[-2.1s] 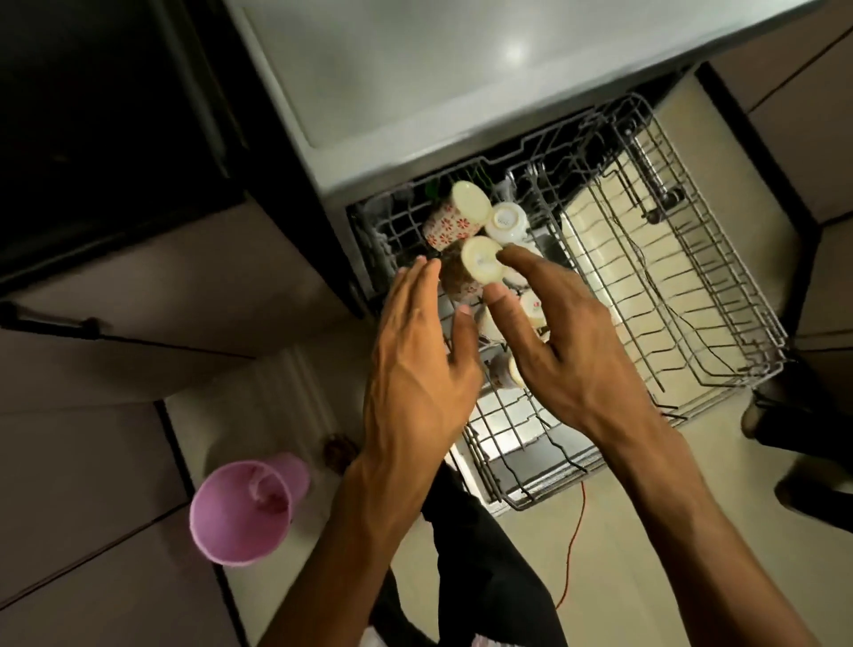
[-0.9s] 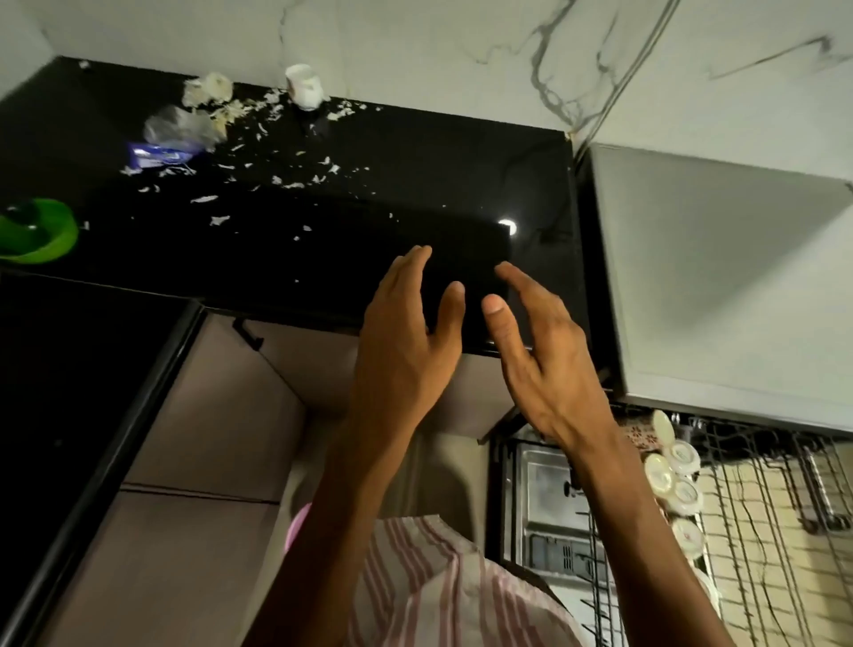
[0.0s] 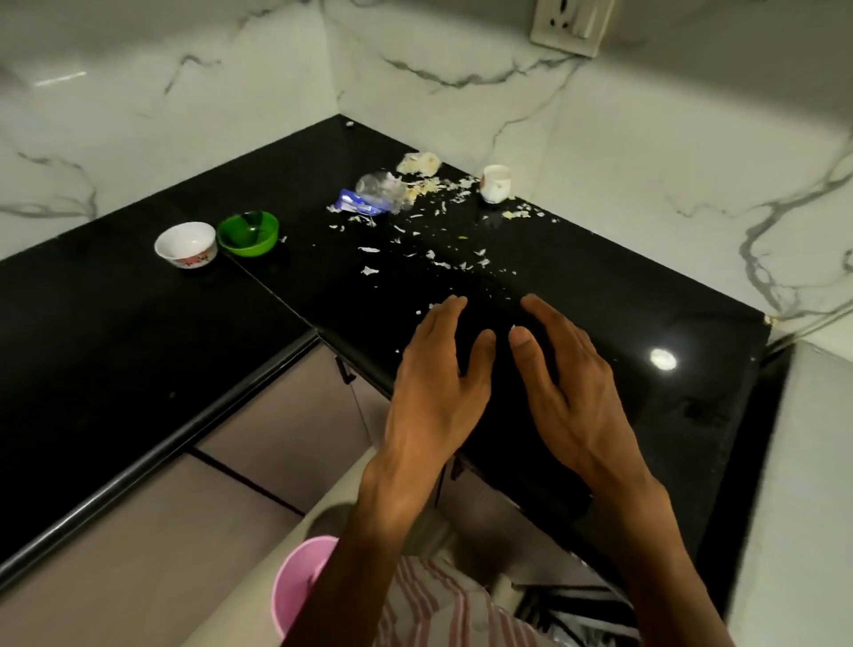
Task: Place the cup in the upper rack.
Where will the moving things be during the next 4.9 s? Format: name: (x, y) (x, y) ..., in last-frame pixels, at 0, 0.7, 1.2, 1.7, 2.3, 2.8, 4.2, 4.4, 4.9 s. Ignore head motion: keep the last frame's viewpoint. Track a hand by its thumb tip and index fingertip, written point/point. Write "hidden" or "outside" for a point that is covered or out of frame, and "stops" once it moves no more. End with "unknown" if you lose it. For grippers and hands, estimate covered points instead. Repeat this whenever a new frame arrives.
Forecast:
small white cup: (496, 184) (496, 184) (496, 184) (496, 184) (496, 184) (496, 184) (499, 181) (498, 184) (563, 230)
white floral bowl: (187, 245) (187, 245) (187, 245) (187, 245) (224, 230) (497, 271) (535, 302) stops
green plastic bowl: (248, 233) (248, 233) (248, 233) (248, 233) (298, 231) (576, 301) (617, 336) stops
left hand: (489, 331)/(464, 292) (487, 302)/(461, 272) (369, 257)/(356, 244) (219, 254)/(193, 249) (254, 245)/(244, 252) (496, 297)/(485, 290) (500, 187)/(496, 182) (500, 192)/(491, 191) (565, 229)/(547, 238)
right hand: (524, 335)/(524, 297) (522, 302)/(512, 272) (376, 258)/(380, 249) (280, 233)/(283, 246) (330, 240)/(329, 244) (599, 323)/(583, 328) (542, 249)/(552, 246) (552, 257)/(562, 254) (553, 275)/(597, 251)

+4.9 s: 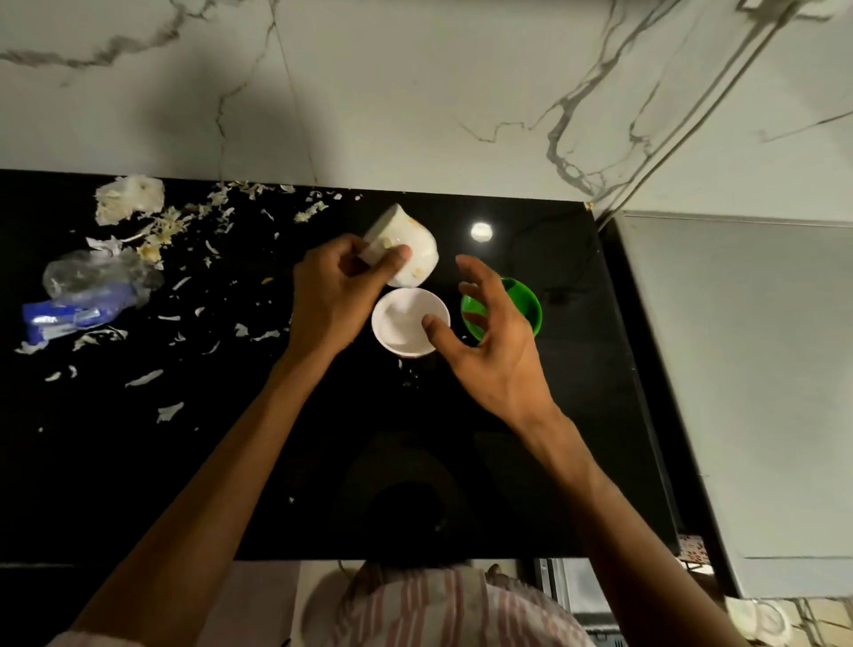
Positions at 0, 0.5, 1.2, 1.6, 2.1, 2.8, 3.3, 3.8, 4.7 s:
small white cup: (403, 247) (643, 462) (748, 608) outside outside (848, 596) (793, 569) (787, 564) (802, 579)
left hand: (411, 255)/(391, 268) (640, 467)/(619, 457) (747, 605)/(730, 593) outside outside (837, 577)/(840, 589) (799, 545)/(785, 552) (792, 542)/(768, 536) outside
right hand: (435, 325)/(464, 265) (626, 515)/(670, 436) outside/(782, 597) outside outside (832, 590)/outside (785, 557)/(802, 560) (778, 557)/(797, 562) outside

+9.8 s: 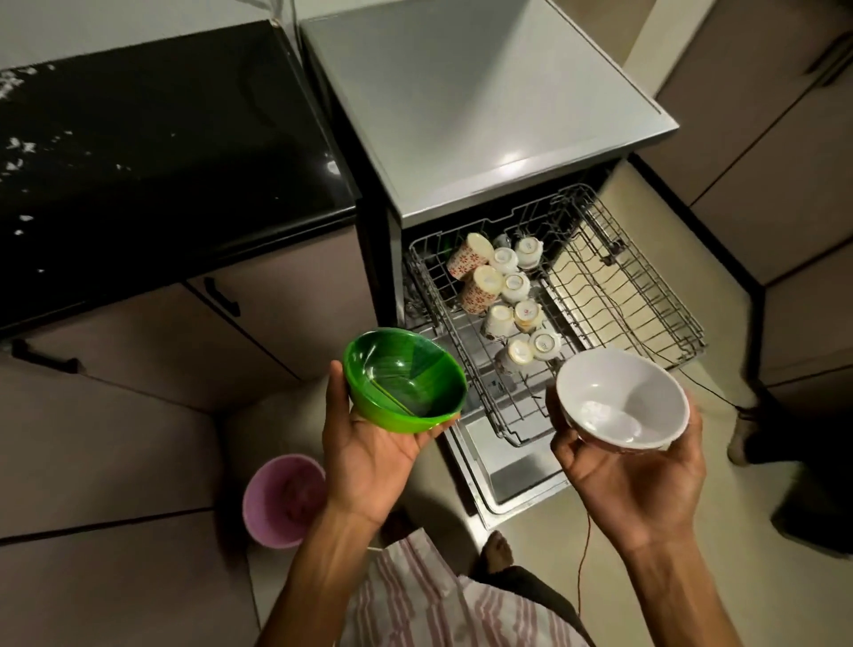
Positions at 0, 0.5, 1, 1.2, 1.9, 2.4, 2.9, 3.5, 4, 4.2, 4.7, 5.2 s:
white floral bowl: (622, 399) (747, 432) (760, 378) (743, 355) (648, 272) (550, 275) stops
green plastic bowl: (405, 380) (591, 437) (646, 424) (646, 385) (633, 331) (587, 325) (583, 331) (603, 322) (581, 305) (577, 308) stops
left hand: (358, 367)/(414, 343) (579, 436)/(573, 392) (629, 410)/(627, 383) (627, 370)/(629, 352) (621, 321)/(606, 318) (580, 317)/(575, 308) (577, 322)/(569, 313) (610, 305)/(579, 315) (601, 311)/(552, 306) (595, 314)/(552, 308) (598, 321)/(558, 308) (610, 402)/(592, 393)
right hand: (665, 391)/(594, 365) (786, 412)/(699, 394) (801, 353)/(704, 348) (780, 332)/(697, 332) (638, 280)/(631, 255) (548, 298)/(544, 254) (540, 303)/(537, 260) (626, 324)/(613, 321) (594, 299)/(591, 301) (588, 303)/(587, 305) (589, 303)/(583, 310) (635, 379)/(618, 369)

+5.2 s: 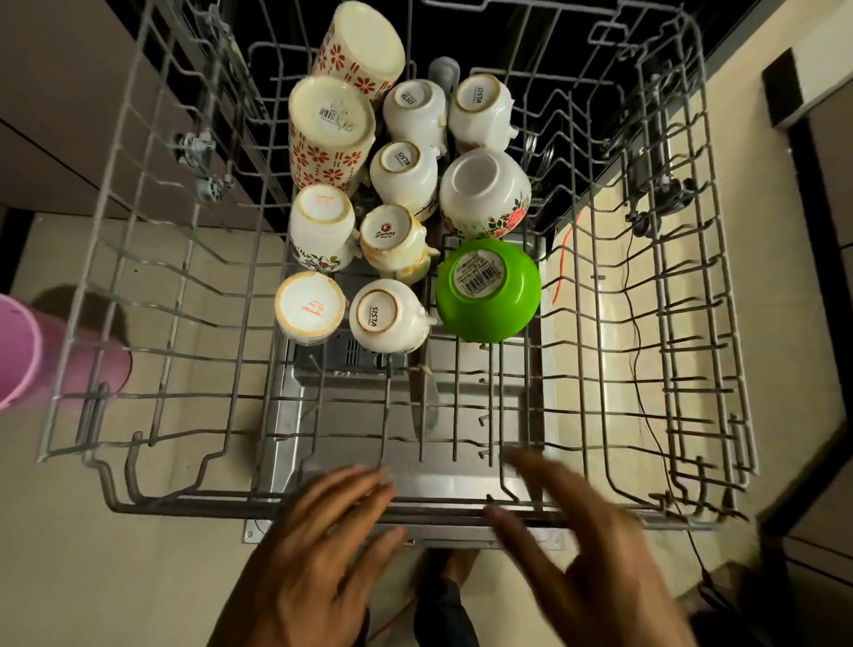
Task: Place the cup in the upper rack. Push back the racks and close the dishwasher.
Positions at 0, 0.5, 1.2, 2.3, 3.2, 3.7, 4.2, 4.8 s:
upper wire dishwasher rack: (420, 251) (428, 238) (438, 114) outside hidden hidden hidden hidden
left hand: (401, 526)/(399, 472) (366, 504)/(387, 474) (365, 311)/(402, 280) (381, 54)/(402, 60) (430, 307)/(411, 287) (390, 522)/(398, 551) (366, 506)/(367, 510) (361, 527)/(359, 533)
right hand: (484, 514)/(479, 457) (421, 447)/(422, 420) (502, 326)/(463, 296) (478, 63)/(456, 65) (432, 281)/(455, 258) (450, 518)/(432, 548) (453, 503)/(440, 507) (497, 540)/(464, 544)

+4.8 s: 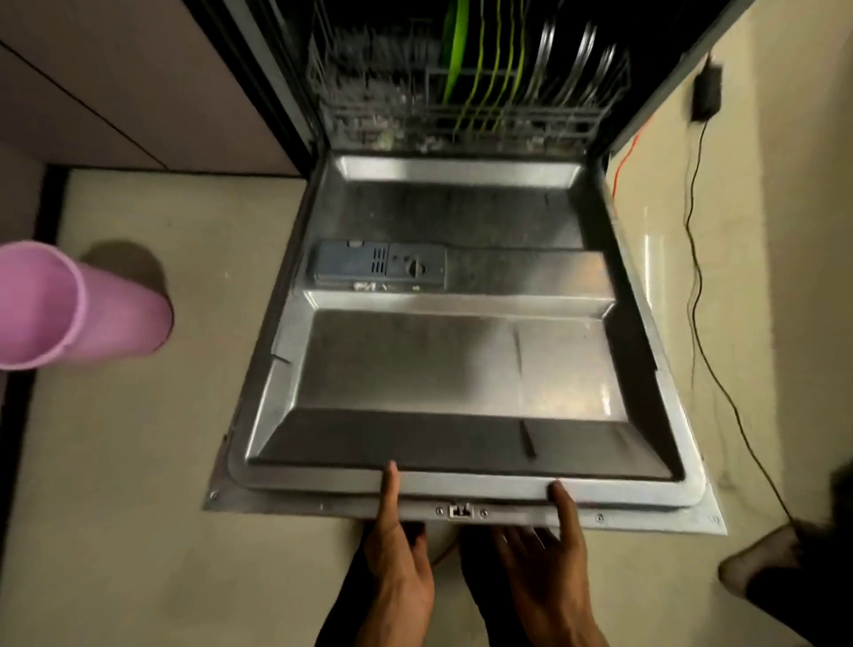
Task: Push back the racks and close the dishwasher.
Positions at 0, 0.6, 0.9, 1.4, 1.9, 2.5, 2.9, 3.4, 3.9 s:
steel dishwasher door: (464, 327) (528, 140) outside outside outside outside stops
left hand: (404, 465)/(401, 473) (440, 213)/(383, 226) outside unknown

